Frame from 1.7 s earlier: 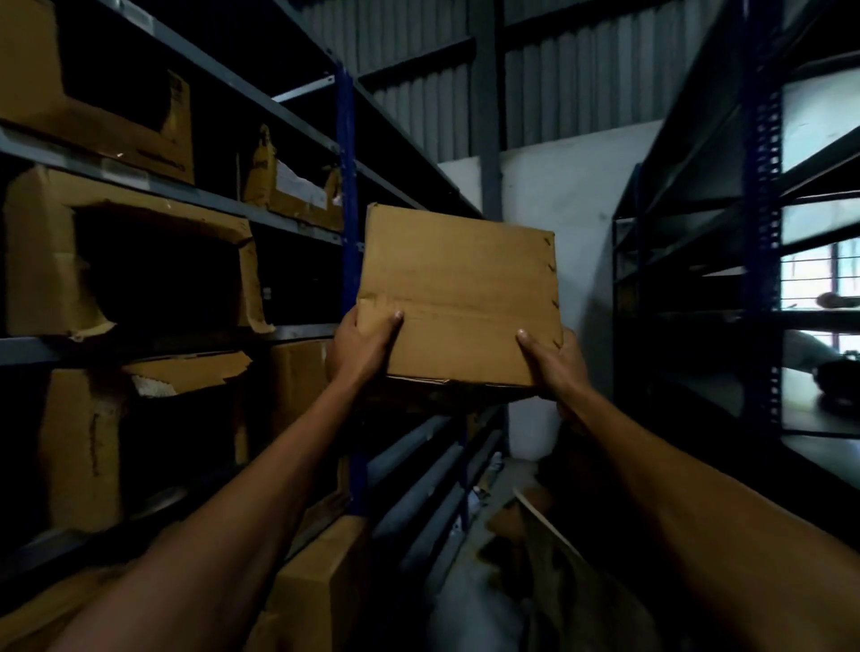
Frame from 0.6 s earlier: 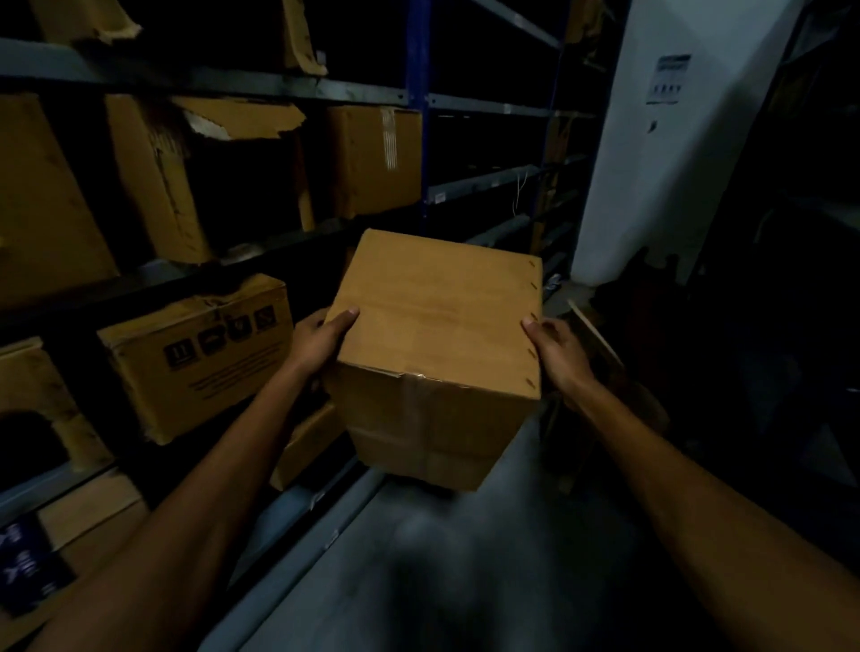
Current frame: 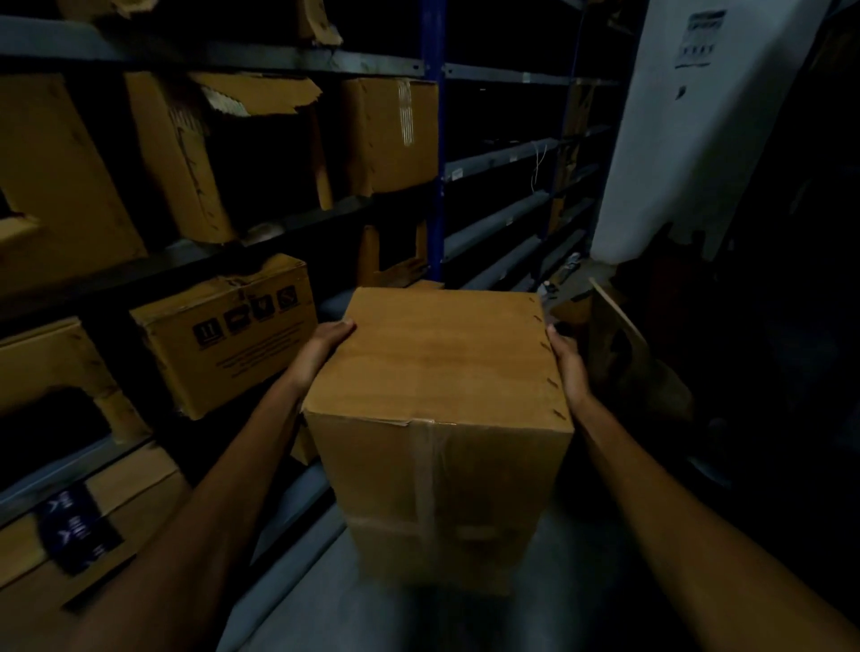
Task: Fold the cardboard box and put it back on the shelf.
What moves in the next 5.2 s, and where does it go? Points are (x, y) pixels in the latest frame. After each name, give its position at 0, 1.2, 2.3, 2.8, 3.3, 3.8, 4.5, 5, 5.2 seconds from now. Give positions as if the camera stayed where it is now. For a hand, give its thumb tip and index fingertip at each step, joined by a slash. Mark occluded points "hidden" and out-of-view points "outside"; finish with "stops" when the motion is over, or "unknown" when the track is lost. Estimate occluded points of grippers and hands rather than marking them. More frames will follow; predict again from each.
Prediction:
brown cardboard box with U-shaped cutout: (438, 423) (425, 539) (449, 506) (441, 498) (456, 495) (483, 498) (499, 513) (489, 509) (475, 483)
left hand: (352, 324)/(373, 332) (441, 378)/(421, 431) (400, 356)/(376, 394) (384, 350)/(364, 389) (402, 345)/(388, 391) (436, 338)/(429, 377) (489, 375)/(486, 367) (449, 372)/(452, 356) (421, 371)/(421, 340)
right hand: (539, 326)/(529, 346) (459, 371)/(452, 420) (457, 362)/(473, 397) (471, 353)/(491, 382) (457, 387)/(507, 384) (480, 361)/(510, 351) (468, 317)/(473, 336) (444, 331)/(449, 306) (459, 346)/(482, 300)

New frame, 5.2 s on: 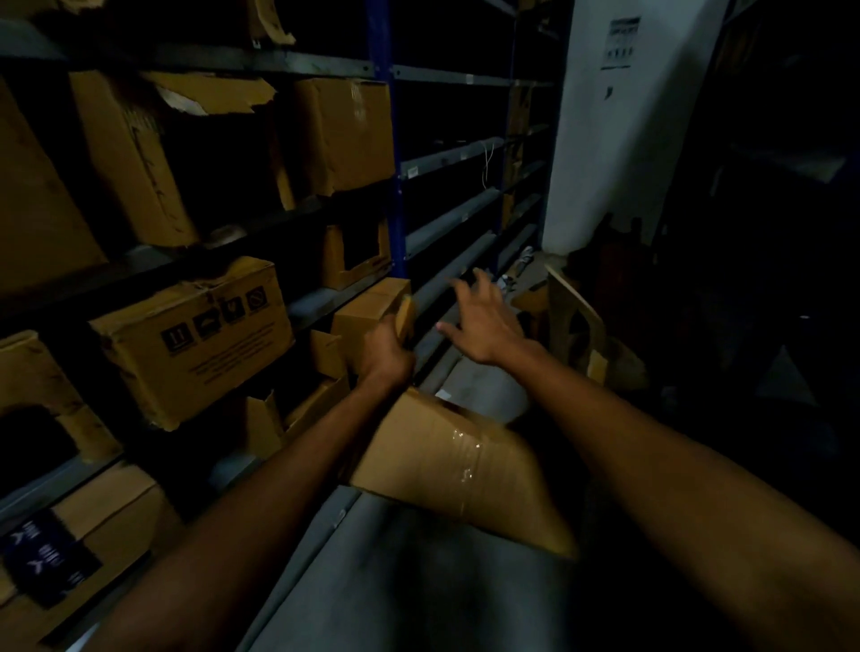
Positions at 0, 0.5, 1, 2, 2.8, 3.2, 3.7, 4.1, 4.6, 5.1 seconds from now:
brown cardboard box with U-shaped cutout: (464, 450) (441, 391) (440, 335) (454, 3) outside outside outside outside outside (342, 2)
left hand: (403, 351)/(400, 323) (351, 316)/(345, 293) (353, 263)/(336, 230) outside outside outside outside outside outside outside
right hand: (438, 323)/(455, 280) (500, 286)/(532, 241) (522, 272)/(543, 276) outside outside outside outside outside outside outside/(355, 11)

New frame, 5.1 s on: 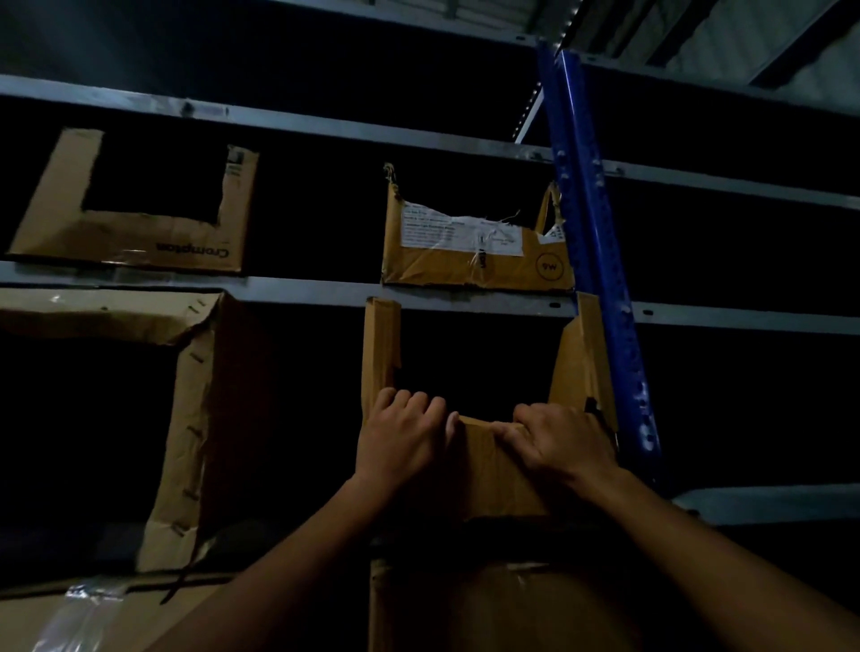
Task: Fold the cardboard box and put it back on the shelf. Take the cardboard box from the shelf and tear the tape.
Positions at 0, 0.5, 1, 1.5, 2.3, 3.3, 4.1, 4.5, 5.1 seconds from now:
brown cardboard box with U-shaped cutout: (481, 428) (488, 421) (493, 419) (489, 422) (491, 419) (496, 417) (486, 408) stops
taped cardboard box with large torn opening: (101, 430) (101, 430) (101, 430) (101, 430) (101, 430) (101, 430) (101, 430) (101, 430) (108, 413)
left hand: (449, 411)/(429, 415) (457, 414)/(439, 419) (473, 399)/(435, 430) (473, 398)/(435, 424) (462, 413)/(441, 419) (479, 448)/(447, 398) (324, 443)/(324, 367) outside outside
right hand: (498, 424)/(521, 434) (508, 429)/(522, 434) (503, 418)/(539, 447) (505, 419)/(525, 436) (515, 422)/(522, 429) (524, 473)/(527, 404) (396, 463)/(406, 382) (157, 493)/(209, 394) (174, 441)/(290, 392)

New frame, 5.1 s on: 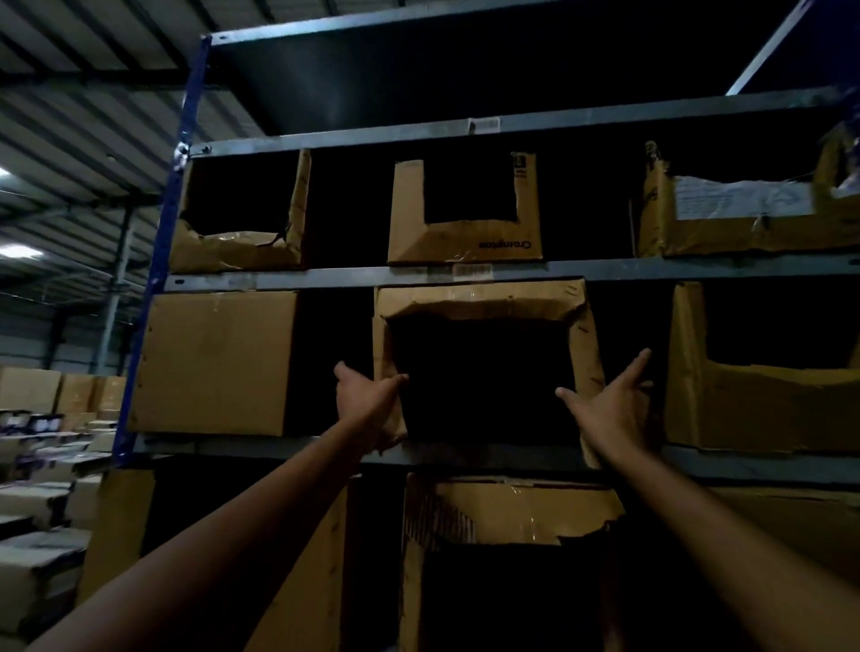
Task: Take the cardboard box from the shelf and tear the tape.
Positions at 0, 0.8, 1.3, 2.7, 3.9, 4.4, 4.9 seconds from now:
taped cardboard box with large torn opening: (484, 370) (435, 359) (354, 340) hidden hidden hidden hidden
left hand: (405, 376)/(345, 357) (344, 392)/(341, 391) (243, 389)/(248, 385) outside outside unknown
right hand: (562, 389)/(645, 353) (535, 392)/(560, 384) (477, 393)/(510, 380) unknown

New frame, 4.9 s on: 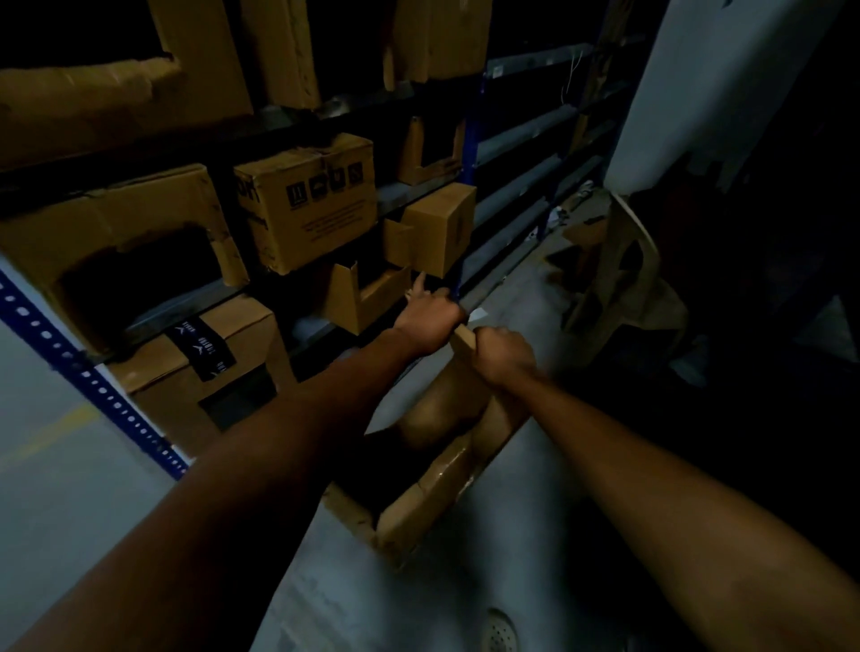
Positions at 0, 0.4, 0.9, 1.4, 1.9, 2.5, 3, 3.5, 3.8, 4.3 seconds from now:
taped cardboard box with large torn opening: (423, 437) (460, 416) (478, 360) (551, 132) outside outside outside outside outside outside
left hand: (439, 322)/(458, 319) (419, 330)/(411, 287) (399, 326)/(380, 318) (411, 61)/(392, 30) outside outside outside outside outside outside
right hand: (471, 352)/(477, 349) (554, 368)/(554, 366) (595, 323)/(601, 320) (741, 115)/(752, 85) outside outside outside outside outside outside

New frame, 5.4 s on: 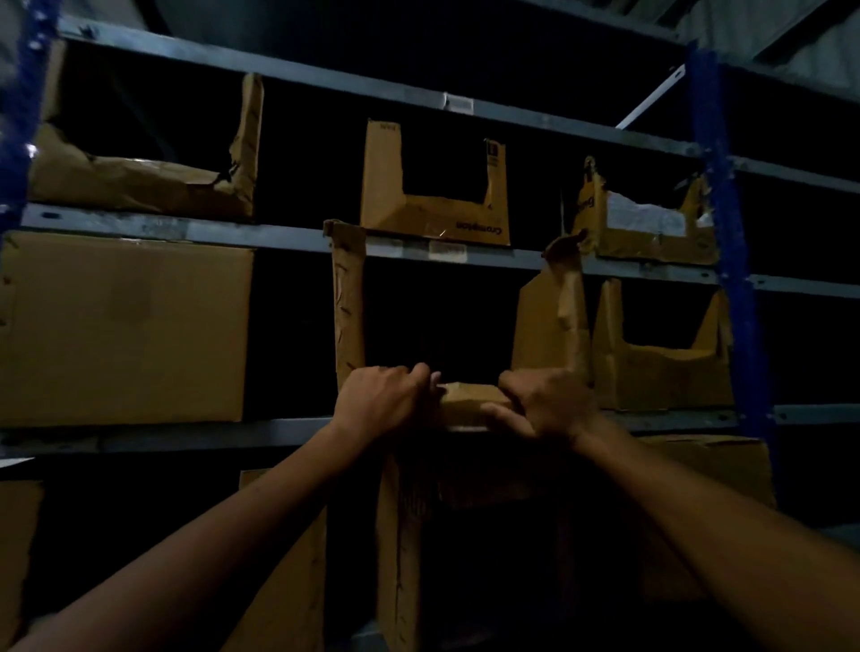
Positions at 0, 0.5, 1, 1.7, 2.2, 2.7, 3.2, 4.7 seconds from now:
taped cardboard box with large torn opening: (457, 343) (455, 348) (439, 351) (444, 350) (447, 350) (449, 351) (444, 351) (400, 348)
left hand: (435, 376)/(410, 388) (429, 375)/(402, 391) (415, 372)/(389, 389) (415, 371)/(398, 390) (416, 370)/(400, 393) (418, 372)/(400, 376) (429, 399)/(405, 376) (225, 384)/(227, 339)
right hand: (484, 398)/(508, 400) (451, 403)/(476, 407) (435, 396)/(460, 404) (438, 396)/(465, 405) (442, 396)/(465, 403) (448, 397)/(462, 386) (449, 397)/(466, 378) (312, 395)/(313, 356)

